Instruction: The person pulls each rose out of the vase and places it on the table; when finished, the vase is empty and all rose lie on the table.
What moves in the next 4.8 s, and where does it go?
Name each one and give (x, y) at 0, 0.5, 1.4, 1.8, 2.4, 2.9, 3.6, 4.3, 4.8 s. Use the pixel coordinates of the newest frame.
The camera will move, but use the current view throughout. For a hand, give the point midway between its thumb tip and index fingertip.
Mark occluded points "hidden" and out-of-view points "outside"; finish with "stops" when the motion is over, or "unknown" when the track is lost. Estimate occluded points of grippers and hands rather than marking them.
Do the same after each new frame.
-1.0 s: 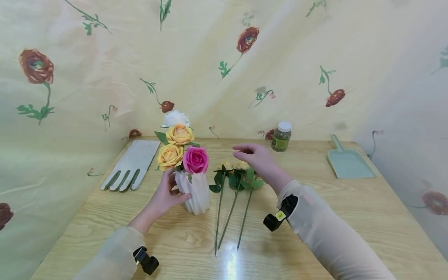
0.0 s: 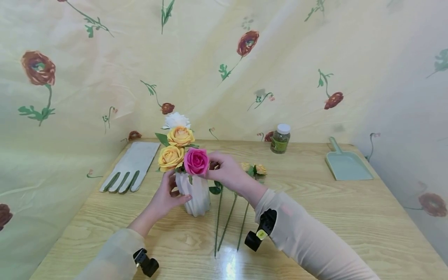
pink rose: (197, 162) (186, 156) (181, 154) (183, 159) (195, 137) (204, 124) (241, 102) (285, 102) (302, 108)
right hand: (205, 169) (197, 170) (194, 166) (193, 167) (197, 143) (204, 138) (226, 122) (265, 113) (284, 115)

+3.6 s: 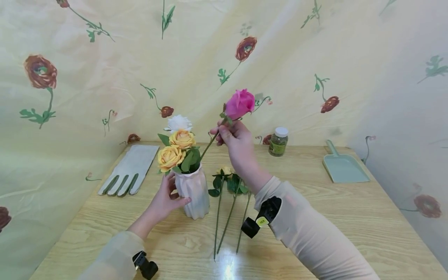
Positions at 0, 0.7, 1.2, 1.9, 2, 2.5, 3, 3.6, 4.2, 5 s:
pink rose: (239, 105) (283, 105) (299, 111) (302, 120) (300, 123) (292, 136) (285, 153) (275, 169) stops
right hand: (226, 125) (263, 116) (281, 118) (293, 135) (293, 139) (292, 153) (286, 168) (279, 182) (276, 186) (274, 181)

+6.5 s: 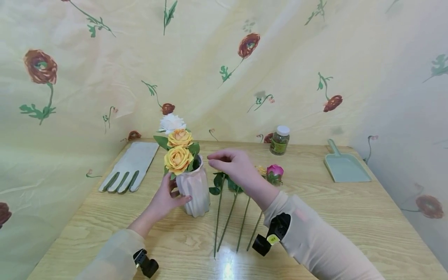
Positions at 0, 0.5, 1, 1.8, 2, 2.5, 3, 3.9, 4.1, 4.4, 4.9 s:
yellow rose: (178, 159) (178, 159) (177, 159) (176, 160) (177, 160) (176, 147) (180, 142) (188, 123) (198, 114) (215, 106) (256, 96)
right hand: (216, 160) (199, 170) (192, 166) (189, 169) (189, 170) (186, 159) (189, 156) (197, 143) (204, 135) (217, 127) (249, 112)

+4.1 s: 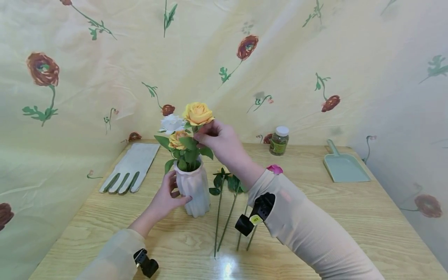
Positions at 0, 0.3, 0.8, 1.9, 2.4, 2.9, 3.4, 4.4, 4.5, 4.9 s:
yellow rose: (198, 114) (215, 106) (255, 96) (316, 118) (309, 137) (298, 161) (291, 174) stops
right hand: (204, 135) (216, 127) (248, 112) (302, 123) (303, 146) (297, 171) (293, 183) (296, 176) (294, 173) (276, 159)

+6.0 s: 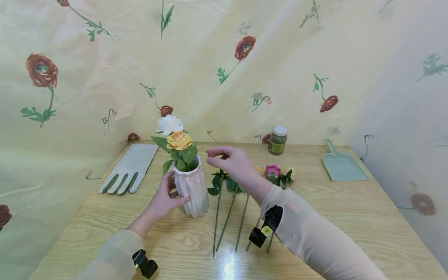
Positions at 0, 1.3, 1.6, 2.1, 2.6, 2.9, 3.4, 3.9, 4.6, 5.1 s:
yellow rose: (178, 141) (178, 141) (178, 141) (185, 131) (203, 119) (217, 112) (249, 104) (284, 111) (319, 135) (320, 149)
right hand: (213, 156) (188, 158) (187, 157) (192, 145) (205, 133) (217, 125) (245, 117) (276, 119) (313, 141) (316, 157)

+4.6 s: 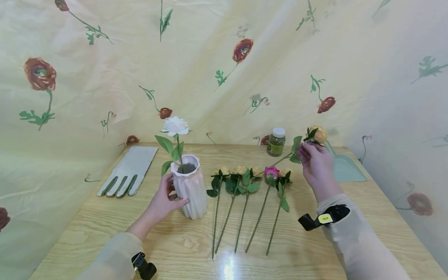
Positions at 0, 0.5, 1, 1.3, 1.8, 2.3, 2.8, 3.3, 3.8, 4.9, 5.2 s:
yellow rose: (316, 135) (318, 150) (309, 170) (305, 176) (298, 177) stops
white rose: (176, 126) (176, 126) (176, 126) (176, 126) (176, 126) (176, 126) (176, 126) (176, 126) (176, 126) (173, 126) (183, 118)
right hand: (311, 142) (314, 158) (310, 179) (308, 185) (302, 185) (296, 174) (258, 154) (211, 147) (192, 148) (184, 150) (191, 143)

